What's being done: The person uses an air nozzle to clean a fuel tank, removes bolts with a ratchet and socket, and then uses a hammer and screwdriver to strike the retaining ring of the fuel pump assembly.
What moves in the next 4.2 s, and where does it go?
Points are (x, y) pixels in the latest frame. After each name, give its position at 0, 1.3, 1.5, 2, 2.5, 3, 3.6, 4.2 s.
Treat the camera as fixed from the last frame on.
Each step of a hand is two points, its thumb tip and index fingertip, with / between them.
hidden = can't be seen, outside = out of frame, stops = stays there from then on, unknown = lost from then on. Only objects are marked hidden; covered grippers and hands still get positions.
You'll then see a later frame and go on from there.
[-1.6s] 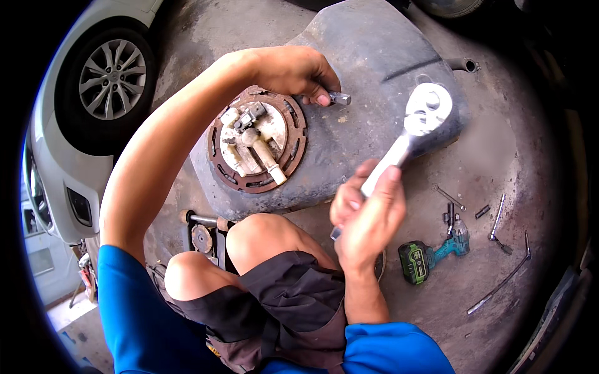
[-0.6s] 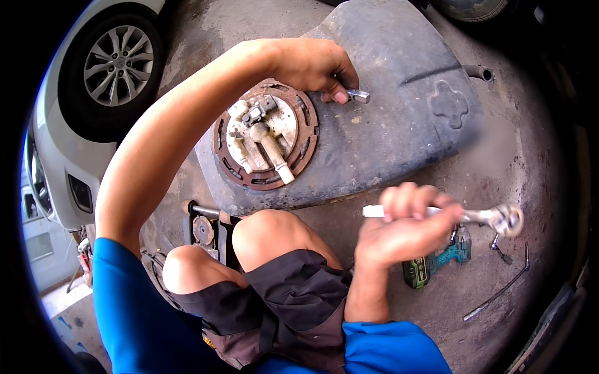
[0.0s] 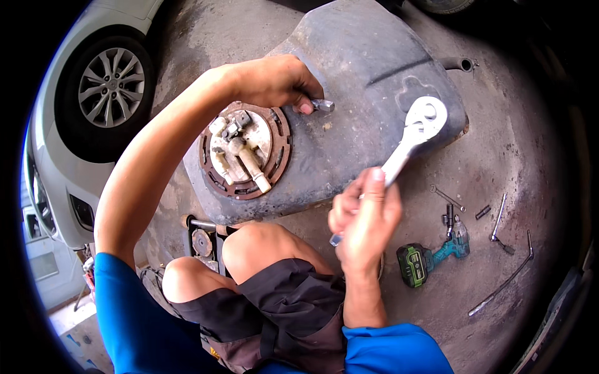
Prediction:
chrome ratchet wrench: (397, 161) (415, 183) (406, 189) (392, 176) (394, 169) (404, 170) (412, 168) (391, 110)
chrome socket extension bar: (318, 104) (318, 101) (323, 97) (257, 73) (174, 110) (171, 143) (183, 154) (190, 153)
left hand: (308, 115)/(317, 102) (311, 107)/(319, 94) (316, 103)/(318, 92) (262, 59)/(275, 55) (152, 109)/(168, 94) (150, 148)/(162, 129) (168, 142)/(182, 136) (176, 139)/(190, 136)
right hand: (396, 172)/(367, 186) (395, 173)/(374, 195) (401, 178)/(383, 201) (393, 173)/(381, 195) (391, 167)/(380, 188) (392, 165)/(385, 189) (396, 167)/(390, 188) (376, 126)/(376, 135)

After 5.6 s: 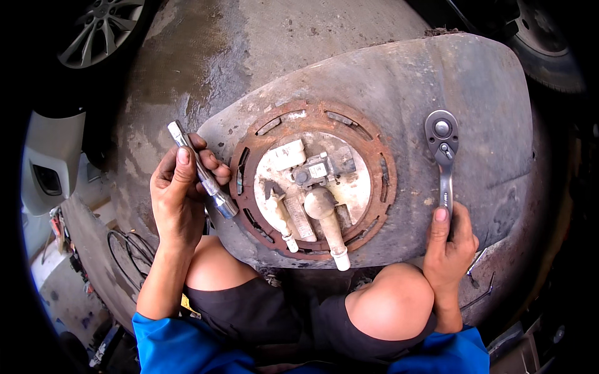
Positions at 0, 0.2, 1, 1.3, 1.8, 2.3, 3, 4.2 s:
chrome ratchet wrench: (446, 185) (441, 183) (491, 341) (413, 361) outside outside hidden hidden
chrome socket extension bar: (203, 171) (200, 172) (179, 195) (239, 332) outside outside hidden hidden
left hand: (180, 149)/(200, 139) (180, 151)/(200, 144) (176, 166)/(188, 171) (252, 307)/(246, 325) (388, 363)/(355, 373) outside outside outside
right hand: (439, 210)/(442, 208) (435, 209)/(437, 207) (407, 275)/(392, 278) (383, 341)/(378, 339) (375, 351)/(371, 348) outside outside outside

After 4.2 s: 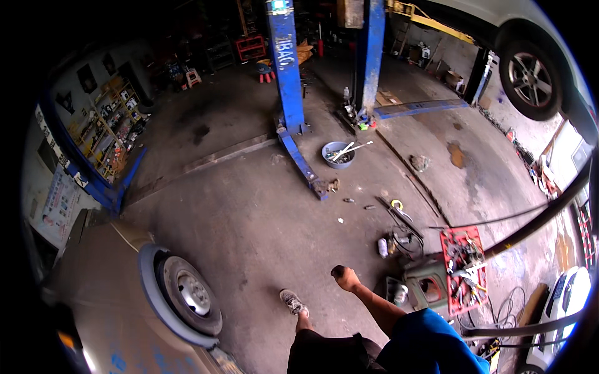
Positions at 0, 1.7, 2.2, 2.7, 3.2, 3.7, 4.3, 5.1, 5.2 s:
chrome socket extension bar: hidden (196, 99) (221, 75) (239, 61) (241, 64) (243, 66) (229, 61) stops
left hand: outside (198, 97)/(199, 99) (220, 95)/(218, 95) (242, 60)/(241, 61) (246, 68)/(246, 68) (244, 66)/(243, 67) (231, 61)/(230, 61) stops
right hand: (335, 274)/(334, 273) (256, 123)/(258, 126) (269, 66)/(268, 67) (270, 72)/(269, 73) (289, 57)/(288, 57) (282, 60)/(281, 60) (263, 62)/(262, 63) (258, 54)/(257, 55) (257, 51)/(256, 52)

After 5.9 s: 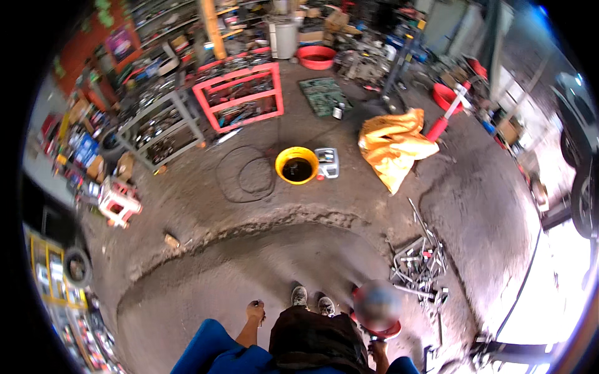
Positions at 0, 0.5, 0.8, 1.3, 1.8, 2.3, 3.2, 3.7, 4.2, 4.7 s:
chrome socket extension bar: (259, 312) (258, 294) (288, 292) (326, 310) (319, 283) (374, 210) hidden hidden hidden (434, 226)
small hammer with green grip: hidden hidden hidden hidden hidden hidden (415, 272) (415, 272) (415, 269) (452, 260)
left hand: (259, 303)/(258, 304) (266, 284)/(263, 287) (299, 286)/(295, 288) (338, 299)/(335, 304) (332, 274)/(327, 275) (384, 208)/(379, 210) (360, 213)/(353, 212) (360, 212)/(353, 212) (352, 208)/(346, 208) (434, 230)/(431, 225)
right hand: (372, 339)/(371, 339) (363, 349)/(360, 347) (361, 373)/(359, 372) outside (374, 373)/(373, 369) (408, 301)/(404, 300) (395, 284)/(391, 291) (405, 285)/(403, 288) (411, 260)/(411, 263) (450, 258)/(448, 257)

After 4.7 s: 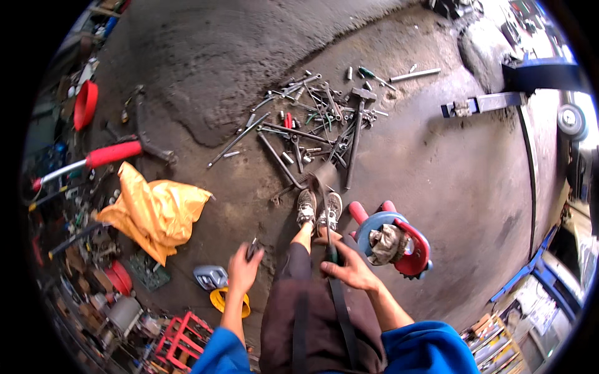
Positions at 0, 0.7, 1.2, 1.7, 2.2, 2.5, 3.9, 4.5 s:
chrome socket extension bar: (252, 249) (280, 227) (381, 178) (454, 119) (481, 112) (538, 121) hidden hidden
small hammer with green grip: (328, 224) (340, 340) (505, 288) (577, 236) (535, 227) hidden hidden hidden
left hand: (260, 251)/(252, 254) (292, 243)/(276, 238) (388, 187)/(373, 182) (461, 130)/(447, 125) (485, 119)/(473, 111) (538, 128)/(535, 126) unknown
right hand: (323, 258)/(320, 237) (335, 366)/(340, 356) (490, 311)/(473, 310) (571, 256)/(568, 269) (533, 227)/(529, 229) (525, 224)/(526, 224) (572, 134)/(572, 135) unknown

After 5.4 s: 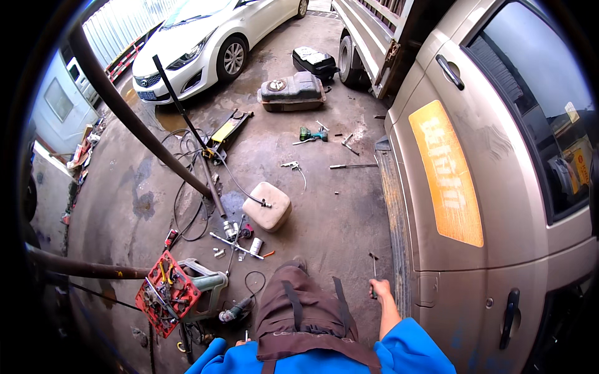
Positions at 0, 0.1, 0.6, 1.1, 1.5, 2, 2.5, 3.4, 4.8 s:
chrome socket extension bar: (247, 337) (244, 307) (253, 110) (243, 109) (238, 108) (228, 93) (241, 101) (253, 80) (267, 87)
small hammer with green grip: (374, 272) (379, 234) (357, 149) (339, 95) (315, 87) (308, 76) (291, 82) (278, 57) (270, 66)
left hand: (250, 334)/(247, 339) (250, 316)/(249, 323) (257, 112)/(257, 118) (257, 161)/(256, 163) (243, 108)/(242, 110) (230, 93)/(230, 95) (245, 99)/(241, 104) (253, 78)/(252, 83) (269, 85)/(268, 89)
right hand: (371, 282)/(371, 286) (375, 247)/(375, 251) (358, 198)/(362, 206) (336, 100)/(337, 102) (313, 90)/(313, 92) (303, 78)/(302, 80) (290, 81)/(297, 85) (280, 54)/(284, 57) (272, 66)/(275, 67)

